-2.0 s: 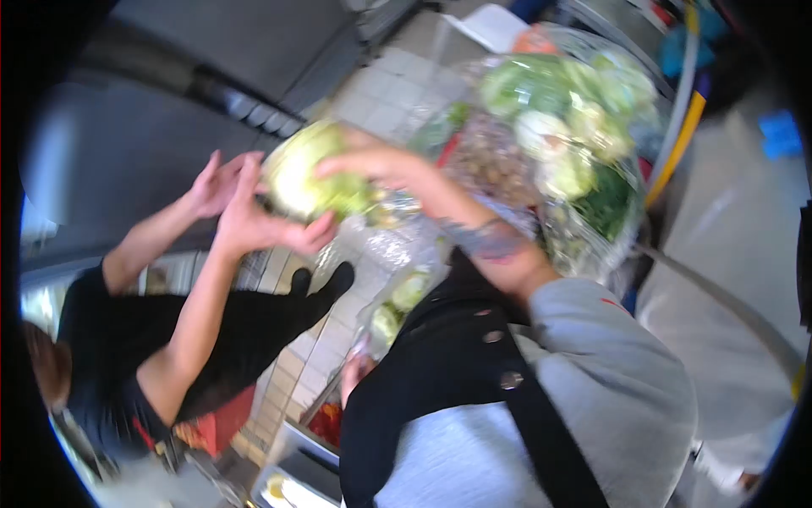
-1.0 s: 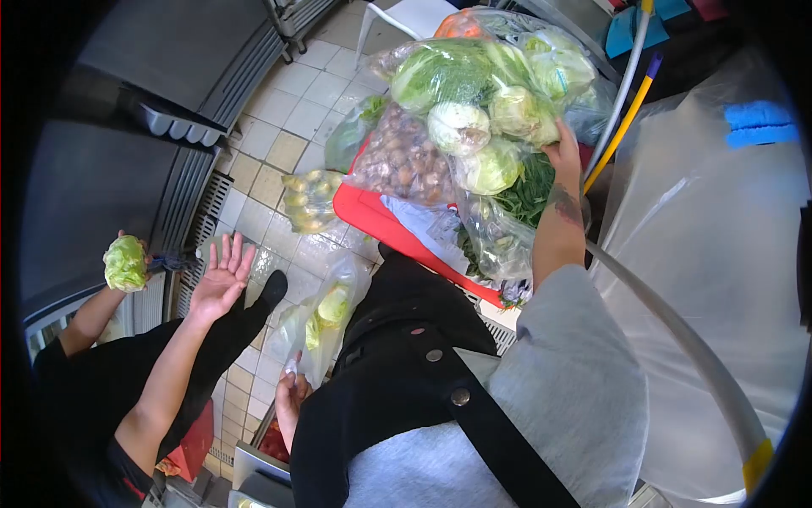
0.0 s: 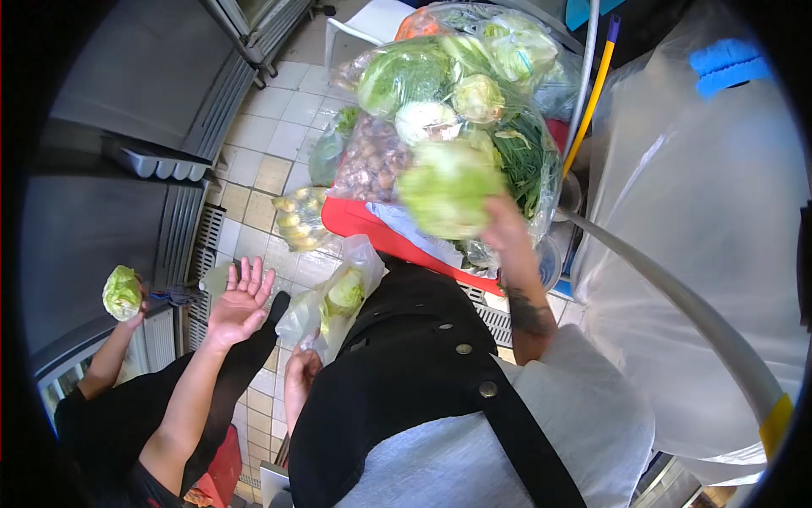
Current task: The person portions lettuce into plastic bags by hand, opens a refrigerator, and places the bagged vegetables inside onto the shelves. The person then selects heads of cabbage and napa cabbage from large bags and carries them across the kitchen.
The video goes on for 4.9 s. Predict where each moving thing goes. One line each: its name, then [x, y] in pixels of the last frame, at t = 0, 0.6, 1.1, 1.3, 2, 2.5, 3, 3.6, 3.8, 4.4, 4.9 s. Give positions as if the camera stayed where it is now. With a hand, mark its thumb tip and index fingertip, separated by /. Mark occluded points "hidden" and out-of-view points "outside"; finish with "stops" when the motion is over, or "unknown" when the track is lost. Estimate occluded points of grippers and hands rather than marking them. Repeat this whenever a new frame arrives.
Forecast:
head of iceberg lettuce: [450, 188] [129, 328] [129, 328] [129, 328] [129, 328] [129, 328] hidden hidden hidden hidden hidden
head of iceberg lettuce: [478, 98] [478, 98] [473, 93] [480, 107] [182, 305] [186, 357] hidden hidden hidden hidden hidden
small plastic bag of lettuce: [337, 298] [333, 315] [334, 305] [337, 307] [325, 333] [314, 327] [283, 331] [273, 357] [284, 384] [246, 414] [235, 438]
left hand: [304, 350]/[313, 335] [305, 361]/[311, 342] [305, 357]/[312, 338] [305, 361]/[312, 339] [316, 380]/[306, 345] [294, 387]/[282, 344] [247, 424]/[231, 371] [243, 362]/[241, 360] [246, 383]/[228, 372] [196, 428]/[178, 417] [247, 503]/[169, 478]
right hand: [483, 200]/[464, 166] [267, 313]/[227, 269] [465, 107]/[497, 77] [469, 119]/[500, 98] [195, 326]/[170, 280] [218, 311]/[191, 282] [363, 261]/[366, 262] [310, 391]/[301, 388] [292, 368]/[259, 352] [281, 340]/[264, 342] [231, 367]/[214, 354]

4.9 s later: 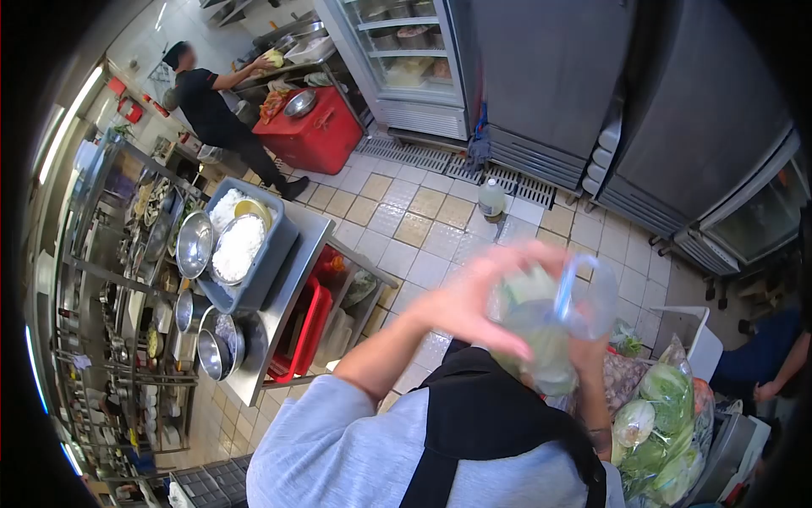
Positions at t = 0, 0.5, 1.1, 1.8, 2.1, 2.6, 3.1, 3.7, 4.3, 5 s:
small plastic bag of lettuce: [533, 324] [532, 359] [534, 374] [549, 352] [602, 331] [661, 354] [541, 366] [583, 356] [573, 211] [574, 167]
left hand: [527, 360]/[565, 263] [550, 367]/[573, 327] [563, 369]/[583, 351] [558, 325]/[560, 329] [666, 334]/[666, 346] [700, 291]/[713, 300] [587, 340]/[579, 345] [554, 379]/[558, 387] [558, 212]/[561, 221] [605, 103]/[603, 110]
right hand: [562, 314]/[571, 297] [526, 314]/[531, 305] [573, 310]/[574, 325] [639, 385]/[648, 394] [664, 383]/[669, 372] [622, 327]/[602, 323] [600, 362]/[599, 372] [547, 388]/[562, 383] [543, 232]/[548, 227] [560, 153]/[557, 160]

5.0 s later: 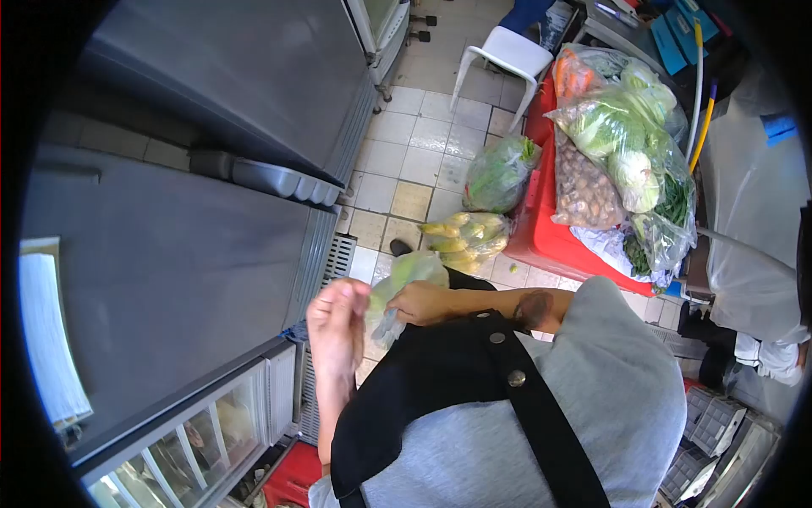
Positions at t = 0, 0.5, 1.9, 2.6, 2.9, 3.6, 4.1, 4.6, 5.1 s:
small plastic bag of lettuce: [406, 290] [368, 159] [501, 17] outside outside outside outside outside outside
glass refrigerator door: [377, 19] [377, 19] outside outside outside outside outside stops
left hand: [349, 285]/[364, 290] [285, 169]/[294, 172] unknown
right hand: [396, 316]/[398, 313] [357, 172]/[364, 178] [516, 20]/[514, 27] outside outside outside outside outside outside

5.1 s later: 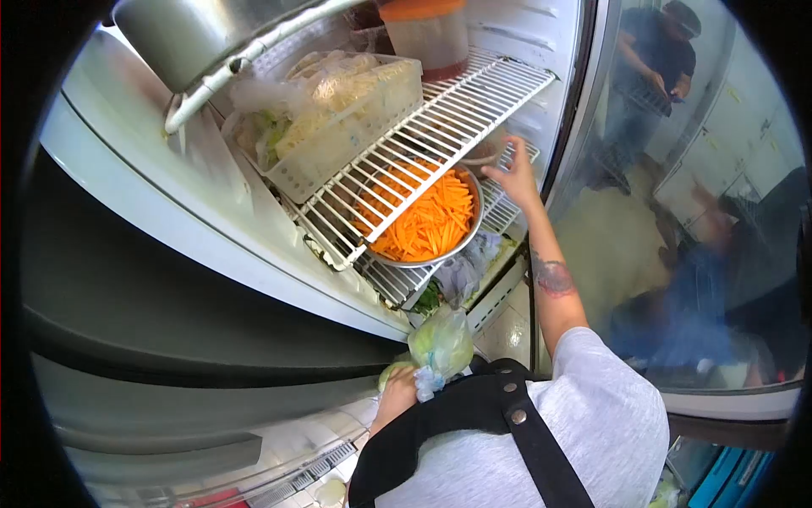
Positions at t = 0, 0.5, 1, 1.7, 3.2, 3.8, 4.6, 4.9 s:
small plastic bag of lettuce: [438, 348] [435, 345] [435, 342] [440, 349] [442, 305] [443, 270] [374, 186] hidden
round lidded tub of brown sauce: [482, 144] [507, 153] [580, 101] [500, 63] [502, 52] stops
left hand: [428, 392]/[426, 382] [428, 387]/[424, 374] [422, 384]/[424, 371] [431, 390]/[432, 375] [396, 337]/[397, 331] [417, 297]/[418, 293] [463, 320]/[458, 294] [442, 367]/[443, 352]
right hand: [485, 166]/[505, 141] [506, 170]/[530, 163] [585, 115]/[623, 108] [513, 64]/[547, 30] [543, 183]/[532, 189] [489, 272]/[488, 239] [400, 154]/[404, 131] [390, 160]/[405, 131]

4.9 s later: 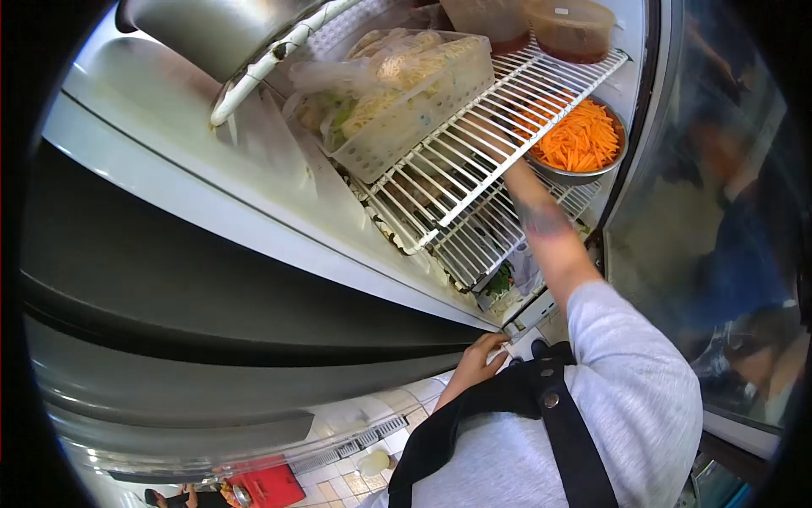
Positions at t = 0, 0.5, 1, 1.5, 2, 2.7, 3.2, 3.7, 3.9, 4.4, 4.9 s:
small plastic bag of lettuce: hidden hidden outside outside outside outside [574, 405] [525, 278] [496, 261] [477, 197] [471, 199]
left hand: [505, 356]/[508, 340] [505, 362]/[509, 347] [510, 386]/[518, 379] [516, 412]/[523, 404] [540, 466]/[549, 453] [573, 499]/[589, 478] [515, 426]/[559, 417] [486, 345]/[509, 312] [482, 317]/[487, 287] [429, 248]/[434, 231] [512, 267]/[505, 266]
right hand: [463, 139]/[477, 110] [451, 150]/[463, 108] [545, 384]/[549, 372] outside outside unknown

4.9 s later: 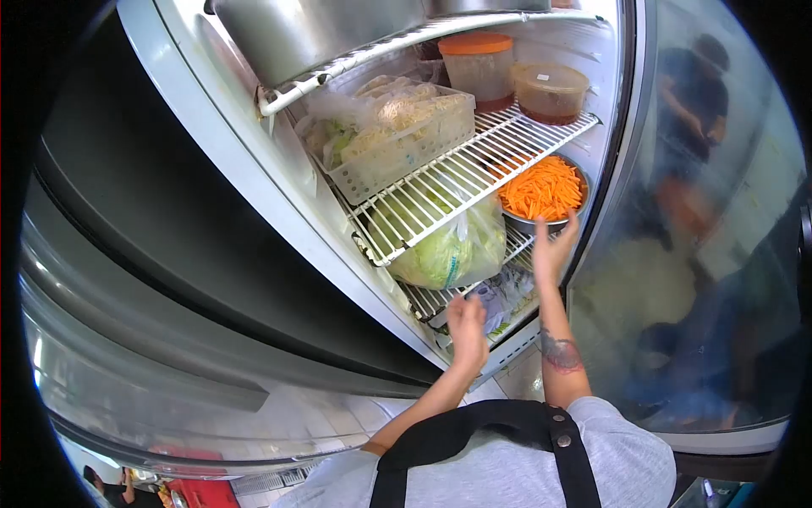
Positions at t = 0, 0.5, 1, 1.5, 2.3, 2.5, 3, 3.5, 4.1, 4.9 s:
small plastic bag of lettuce: [440, 232] [429, 224] [445, 249] [445, 249] [445, 249] [445, 249] [445, 249] hidden hidden hidden
glass refrigerator door: [704, 235] [704, 235] [704, 235] [704, 235] [520, 216] [515, 275] [536, 362] [536, 362] [536, 362] hidden
left hand: [470, 296]/[464, 296] [454, 220]/[471, 225] [482, 305]/[488, 311] [549, 481]/[561, 474] [496, 439]/[502, 424] [465, 426]/[472, 405] [462, 406]/[472, 384] outside unknown
right hand: [541, 215]/[575, 210] [559, 209]/[553, 212] [547, 265]/[545, 262] [567, 451]/[569, 457] [481, 488]/[489, 473] [474, 503]/[482, 496] outside unknown

